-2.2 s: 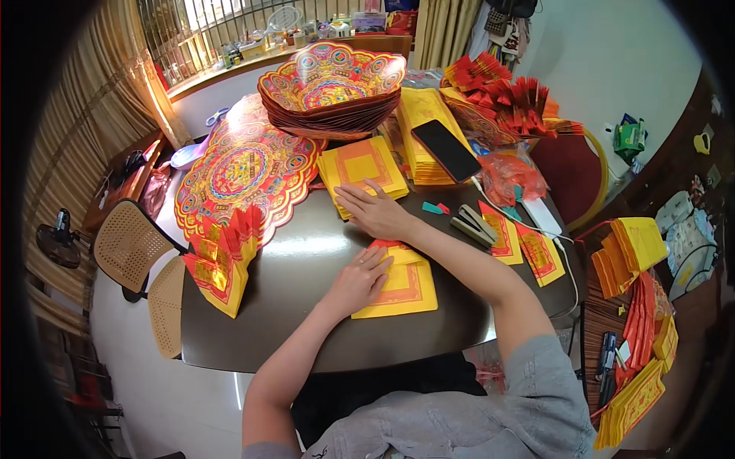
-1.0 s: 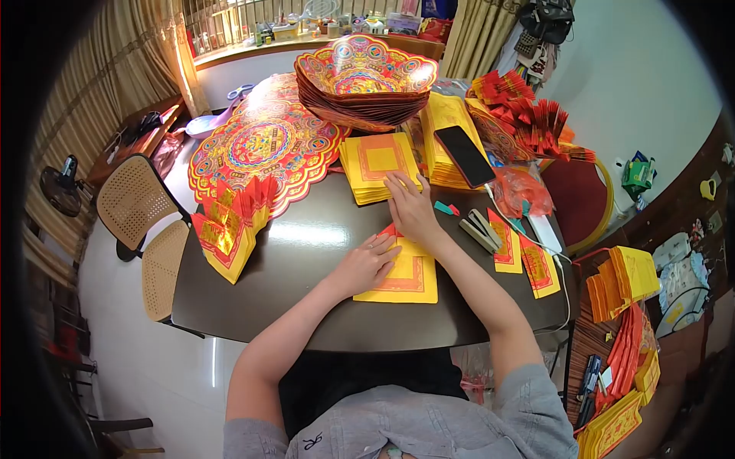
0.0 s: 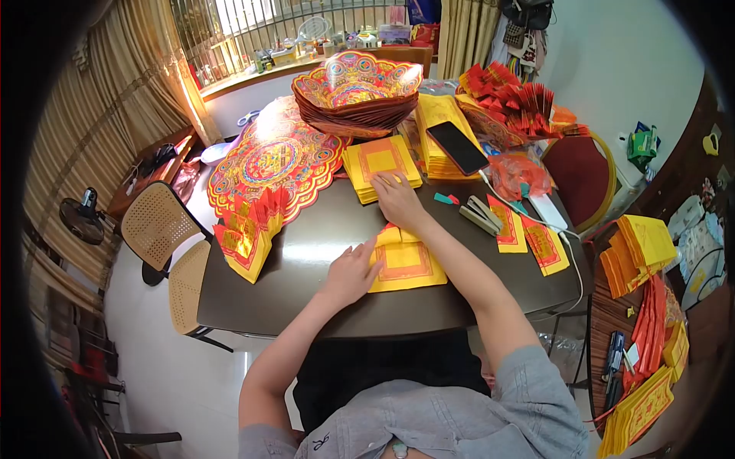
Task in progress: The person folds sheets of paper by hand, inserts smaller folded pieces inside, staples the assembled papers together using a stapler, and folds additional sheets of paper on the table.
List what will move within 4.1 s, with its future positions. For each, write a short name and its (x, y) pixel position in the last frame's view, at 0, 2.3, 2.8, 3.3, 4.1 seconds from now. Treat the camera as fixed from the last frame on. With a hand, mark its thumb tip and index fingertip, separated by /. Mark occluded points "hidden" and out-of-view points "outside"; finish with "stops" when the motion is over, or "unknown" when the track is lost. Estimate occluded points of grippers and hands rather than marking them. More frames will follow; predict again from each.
yellow and red joss paper sheet with gold foil: (404, 260) (404, 260) (404, 260) (404, 260) (458, 251)
left hand: (399, 270)/(391, 249) (239, 403)/(323, 451) (289, 425)/(368, 438) (380, 452)/(445, 431) (415, 289)/(432, 254)

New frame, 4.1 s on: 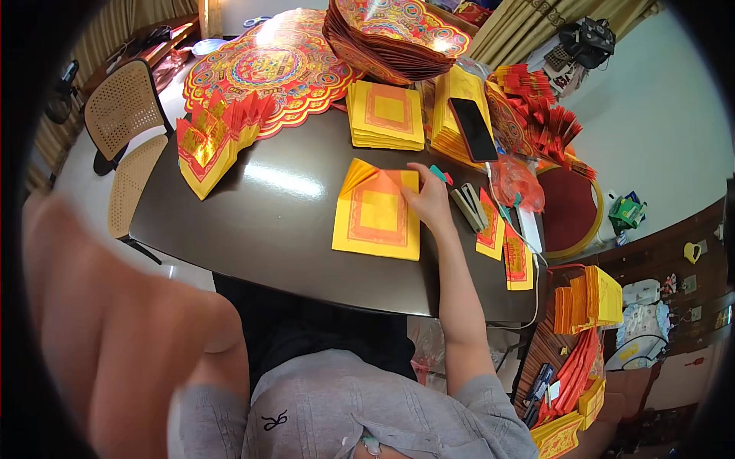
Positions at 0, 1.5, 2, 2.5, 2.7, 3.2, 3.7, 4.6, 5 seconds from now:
yellow and red joss paper sheet with gold foil: (378, 211) (329, 146) (322, 146) (297, 161) (289, 171) (299, 200) (308, 191) stops
yellow and red joss paper sheet with gold foil: hidden hidden hidden hidden hidden (304, 152) (332, 143) stops
left hand: (265, 210)/(292, 185) (320, 156)/(319, 138) (304, 165)/(306, 149) (273, 177)/(276, 165) (268, 181)/(271, 170) (280, 182)/(282, 174) (322, 180)/(323, 162) (327, 190)/(332, 180) (324, 184)/(325, 170)
right hand: (428, 193)/(433, 172) (342, 190)/(342, 179) (329, 188)/(332, 188) (296, 203)/(303, 203) (283, 214)/(291, 215) (291, 242)/(300, 242) (359, 206)/(365, 186) (352, 199)/(348, 184) (352, 190)/(361, 186)

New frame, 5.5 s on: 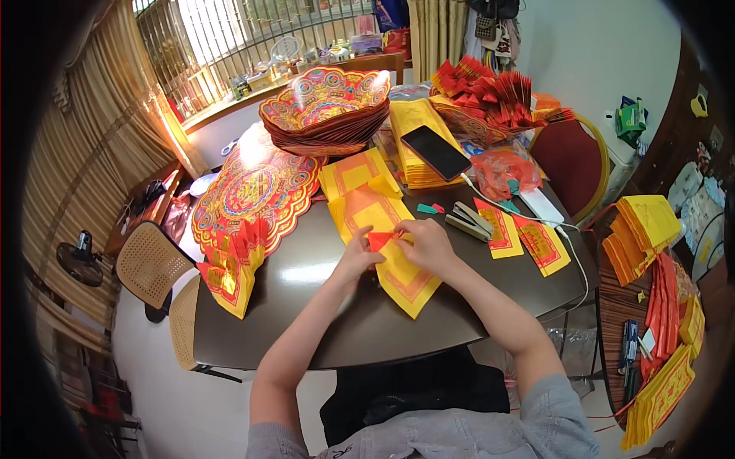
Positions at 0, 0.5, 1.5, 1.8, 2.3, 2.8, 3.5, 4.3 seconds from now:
yellow and red joss paper sheet with gold foil: (403, 273) (427, 260) (415, 238) (414, 242) (413, 240) (416, 240) (419, 239) (425, 263)
left hand: (411, 262)/(405, 243) (409, 244)/(412, 238) (415, 241)/(417, 241) (415, 242)/(417, 244) (412, 238)/(418, 240) (414, 236)/(418, 236) (412, 243)/(418, 239) (422, 277)/(438, 248)
right hand: (423, 249)/(422, 241) (446, 245)/(442, 227) (460, 223)/(459, 201) (460, 221)/(461, 199) (459, 222)/(461, 196) (465, 217)/(468, 194) (466, 218)/(470, 195) (457, 219)/(456, 198)

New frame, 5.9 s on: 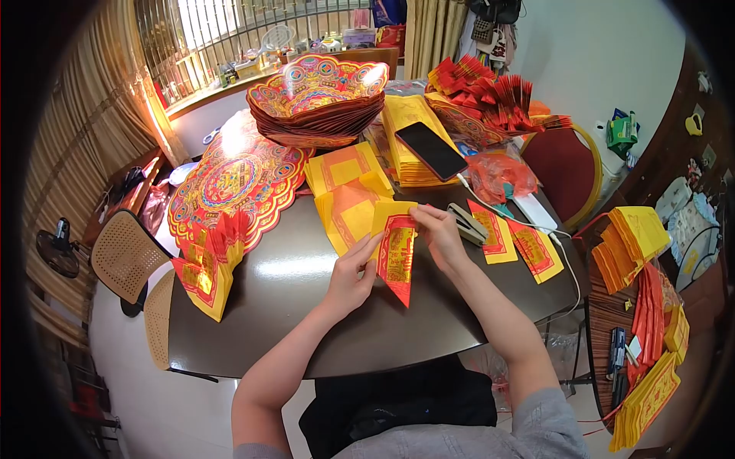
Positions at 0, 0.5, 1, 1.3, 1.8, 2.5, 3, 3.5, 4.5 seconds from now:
yellow and red joss paper sheet with gold foil: (396, 249) (388, 237) (378, 227) (364, 219) (367, 267) (523, 231) (518, 233) (516, 222) (524, 235)
yellow and red joss paper sheet with gold foil: (356, 217) (356, 217) (356, 217) (356, 217) (356, 217) (378, 207) (380, 204) (389, 207) (395, 246)
beige metal stapler: (467, 225) (467, 225) (467, 225) (467, 225) (467, 225) (467, 225) (448, 200) stops
left hand: (390, 274)/(403, 244) (385, 264)/(394, 231) (374, 251)/(378, 218) (363, 251)/(364, 216) (340, 250)/(346, 220) (399, 256)/(403, 235) (400, 255)/(401, 237) (413, 251)/(414, 238) (385, 231)/(376, 220)
right hand: (437, 214)/(426, 210) (414, 240)/(413, 256) (406, 256)/(419, 275) (397, 261)/(411, 280) (407, 233)/(400, 217) (509, 232)/(515, 209) (473, 204)/(474, 181) (514, 238)/(517, 221) (448, 243)/(444, 231)

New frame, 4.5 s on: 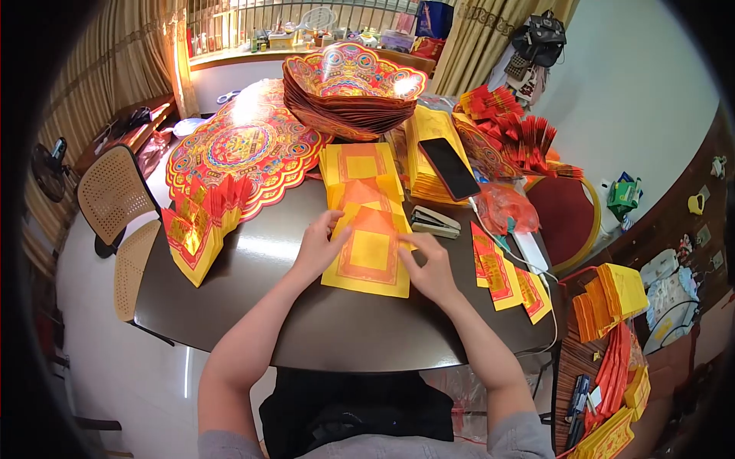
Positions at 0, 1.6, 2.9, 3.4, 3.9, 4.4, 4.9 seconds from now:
yellow and red joss paper sheet with gold foil: (370, 250) (375, 276) (375, 272) stops
left hand: (364, 233)/(359, 220) (381, 271)/(388, 255) (372, 264)/(384, 255) (372, 264)/(384, 257) (372, 265)/(378, 257) (387, 268)/(390, 244) (387, 271)/(384, 237)

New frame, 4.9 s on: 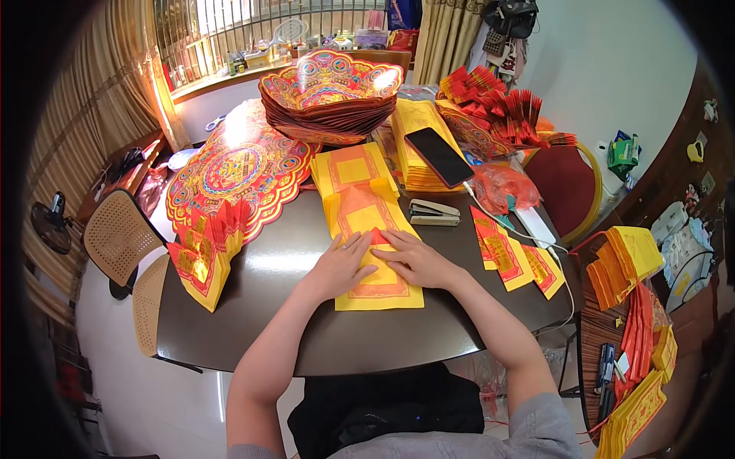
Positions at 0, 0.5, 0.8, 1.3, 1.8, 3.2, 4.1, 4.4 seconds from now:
yellow and red joss paper sheet with gold foil: (379, 273) (371, 271) (370, 284) (363, 287) (367, 288) (404, 272) (385, 254) (382, 240)
left hand: (398, 270)/(389, 238) (361, 268)/(348, 261) (380, 256)/(379, 238) (371, 273)/(379, 251) (375, 272)/(381, 251) (388, 257)/(393, 241) (390, 260)/(388, 254) (375, 248)/(377, 248)

